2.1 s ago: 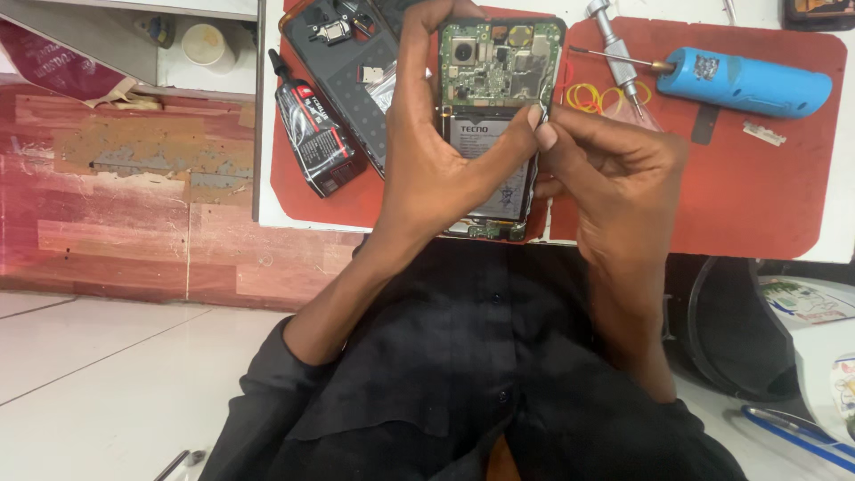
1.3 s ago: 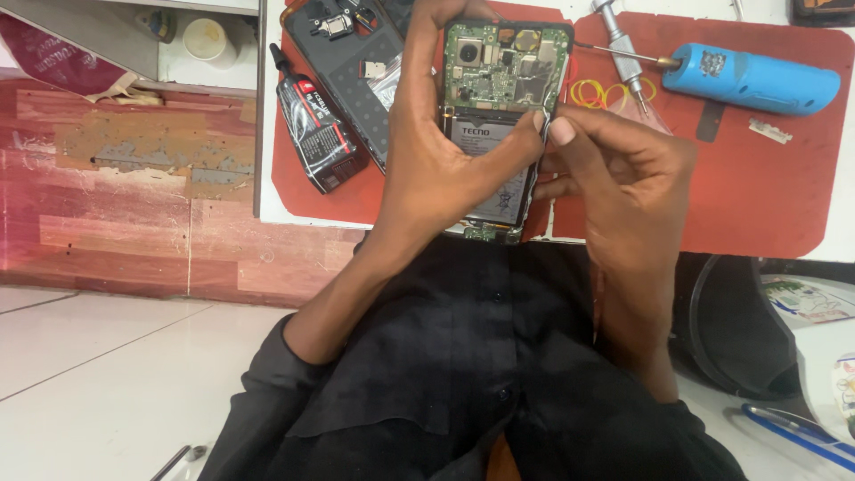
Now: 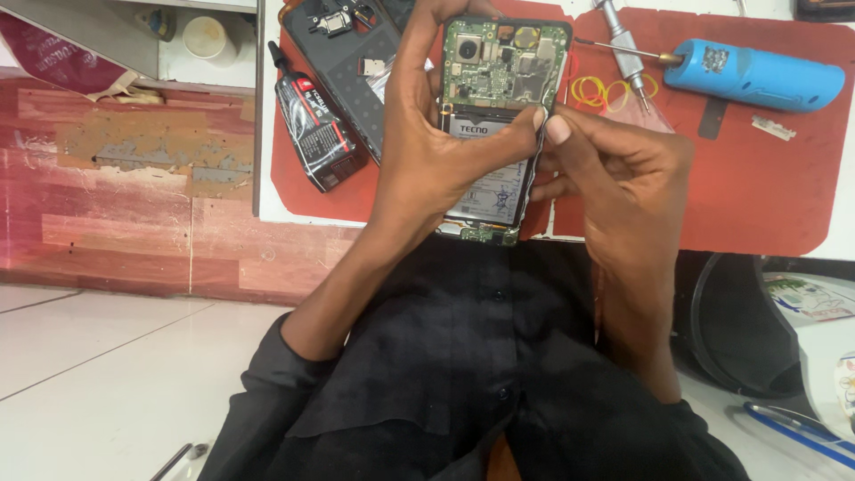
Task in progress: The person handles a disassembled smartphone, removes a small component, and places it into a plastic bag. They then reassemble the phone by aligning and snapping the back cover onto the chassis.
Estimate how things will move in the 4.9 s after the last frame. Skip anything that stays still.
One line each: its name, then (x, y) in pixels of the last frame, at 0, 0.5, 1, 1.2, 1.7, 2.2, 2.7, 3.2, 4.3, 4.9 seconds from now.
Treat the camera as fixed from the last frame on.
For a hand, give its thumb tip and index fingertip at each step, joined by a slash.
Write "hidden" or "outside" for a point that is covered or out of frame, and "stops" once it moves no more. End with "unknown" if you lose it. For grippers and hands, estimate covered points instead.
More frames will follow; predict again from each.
left hand: (544, 118)/(482, 3) (542, 116)/(485, 12) (544, 120)/(491, 16) (545, 121)/(489, 27) (552, 121)/(497, 43) (545, 123)/(495, 45) (542, 122)/(489, 30) (545, 121)/(495, 35) (549, 123)/(497, 44) (533, 115)/(475, 40)
right hand: (559, 118)/(542, 105) (560, 118)/(538, 103) (559, 127)/(540, 113) (564, 126)/(553, 119) (566, 121)/(553, 106) (561, 128)/(553, 115) (559, 125)/(551, 112) (547, 126)/(544, 124) (552, 122)/(549, 124) (546, 117)/(528, 114)

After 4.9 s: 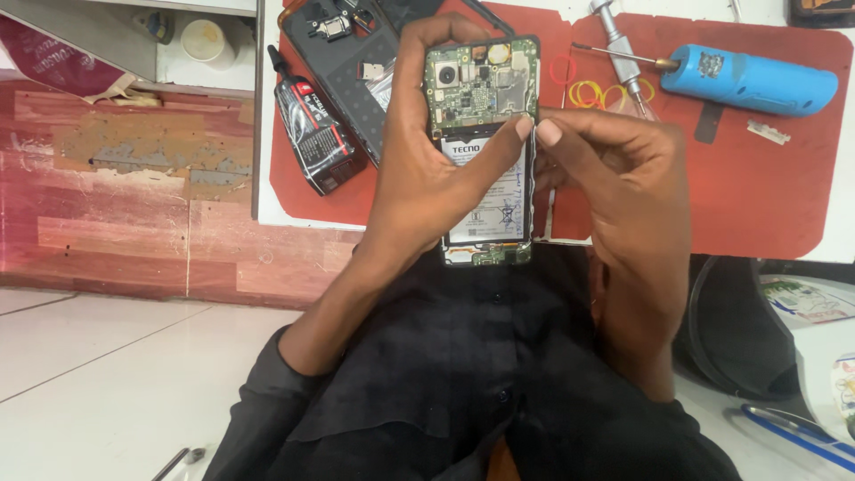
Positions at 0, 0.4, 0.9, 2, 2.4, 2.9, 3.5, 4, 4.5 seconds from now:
right hand: (545, 124)/(527, 120) (547, 128)/(530, 123) (547, 143)/(532, 120) (534, 143)/(530, 108) (534, 143)/(528, 110) (533, 154)/(529, 114) (535, 135)/(528, 102) (536, 140)/(529, 108) (527, 139)/(530, 117)

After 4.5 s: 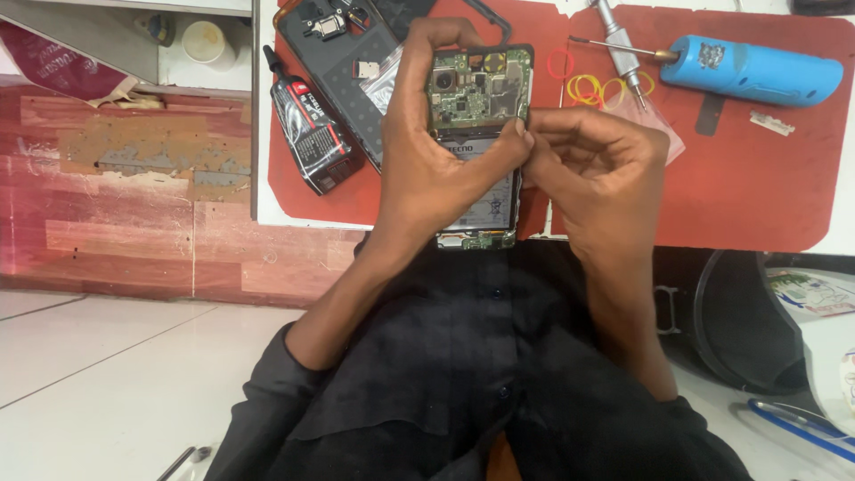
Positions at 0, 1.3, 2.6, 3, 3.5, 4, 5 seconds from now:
left hand: (523, 125)/(477, 55) (527, 131)/(472, 55) (523, 115)/(476, 46) stops
right hand: (521, 137)/(523, 115) (529, 142)/(525, 112) (532, 139)/(526, 98) (524, 154)/(529, 100) stops

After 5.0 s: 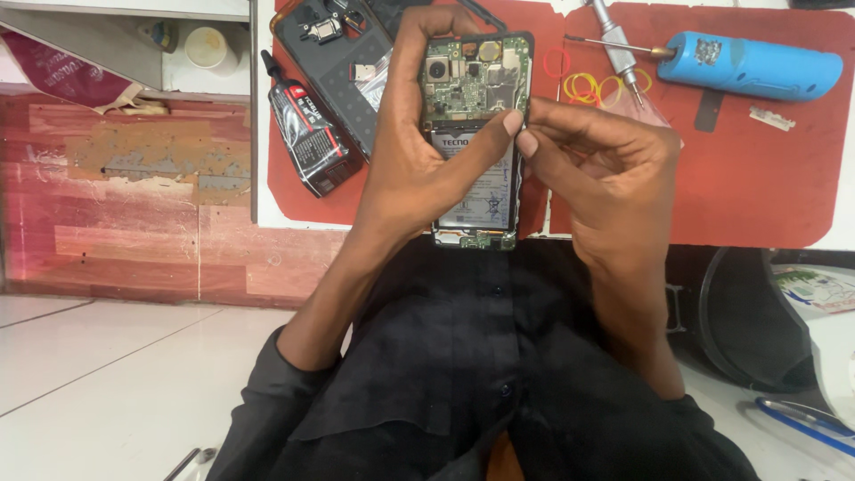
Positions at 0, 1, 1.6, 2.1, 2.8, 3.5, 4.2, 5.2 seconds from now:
left hand: (517, 119)/(469, 43) (518, 123)/(470, 48) (516, 119)/(472, 40) (521, 121)/(470, 48) (520, 110)/(474, 29) (522, 119)/(471, 27) (530, 132)/(478, 31) (513, 131)/(473, 41)
right hand: (523, 138)/(530, 99) (523, 142)/(529, 105) (524, 134)/(527, 98) (526, 133)/(532, 94) (537, 128)/(529, 94) (522, 169)/(522, 93) (540, 156)/(537, 113) (517, 157)/(523, 117)

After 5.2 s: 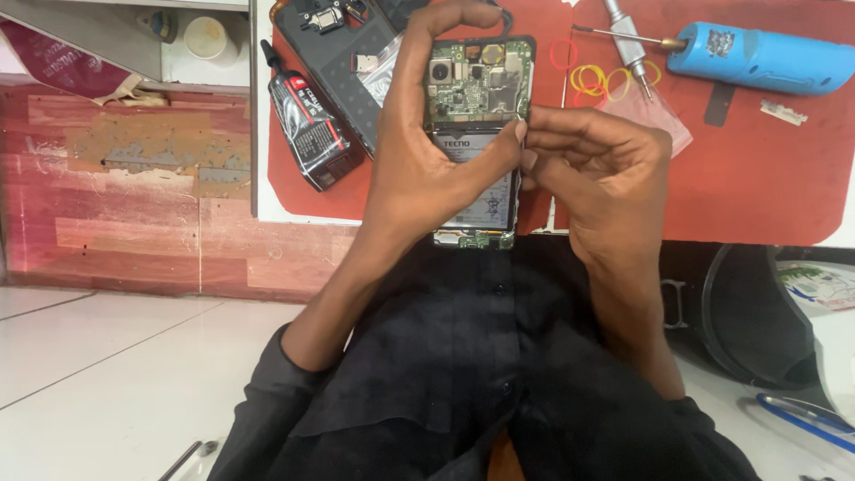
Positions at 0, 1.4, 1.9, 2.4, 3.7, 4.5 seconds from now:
opened smartphone chassis with battery and circuit board: (478, 142) (475, 142) (481, 141) (480, 141) (487, 146) (190, 141)
left hand: (520, 125)/(480, 31) (520, 132)/(477, 40) (526, 125)/(480, 40) (527, 135)/(478, 44) (523, 118)/outside (81, 105)/(157, 7)
right hand: (523, 151)/(530, 111) (528, 157)/(527, 108) (538, 144)/(539, 106) (534, 146)/(535, 105) (540, 167)/(539, 101) (392, 98)/(406, 43)

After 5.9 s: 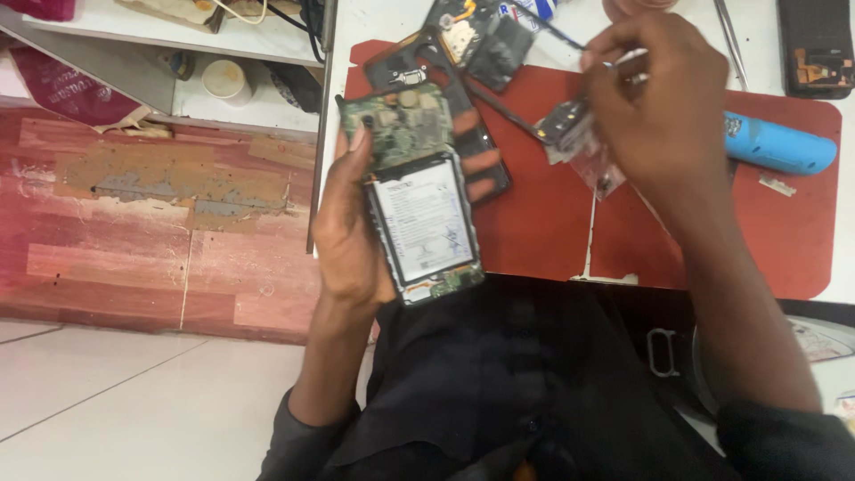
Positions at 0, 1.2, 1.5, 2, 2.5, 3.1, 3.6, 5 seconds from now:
opened smartphone chassis with battery and circuit board: (414, 194) (510, 195) (529, 195) (588, 213) (570, 207) (532, 152) (554, 273) (560, 220)
black phone mid-frame: (532, 69) (618, 61) (675, 47) (709, 55) (799, 51) (678, 85) (618, 135) (747, 64)
small clear zip bag with parts: (588, 154) (645, 152) (648, 146) (612, 123) stops
left hand: (355, 135)/(429, 95) (474, 129)/(522, 92) (508, 131)/(542, 90) (558, 131)/(634, 137) (589, 157)/(605, 119) (460, 85)/(545, 49) (530, 188)/(605, 199) (514, 132)/(556, 114)
right hand: (603, 69)/(599, 59) (710, 83)/(699, 56) (733, 96)/(733, 74) (761, 121)/(757, 93) (834, 159)/(808, 141) (701, 185)/(711, 178) (707, 189)/(679, 177) (675, 124)/(686, 128)

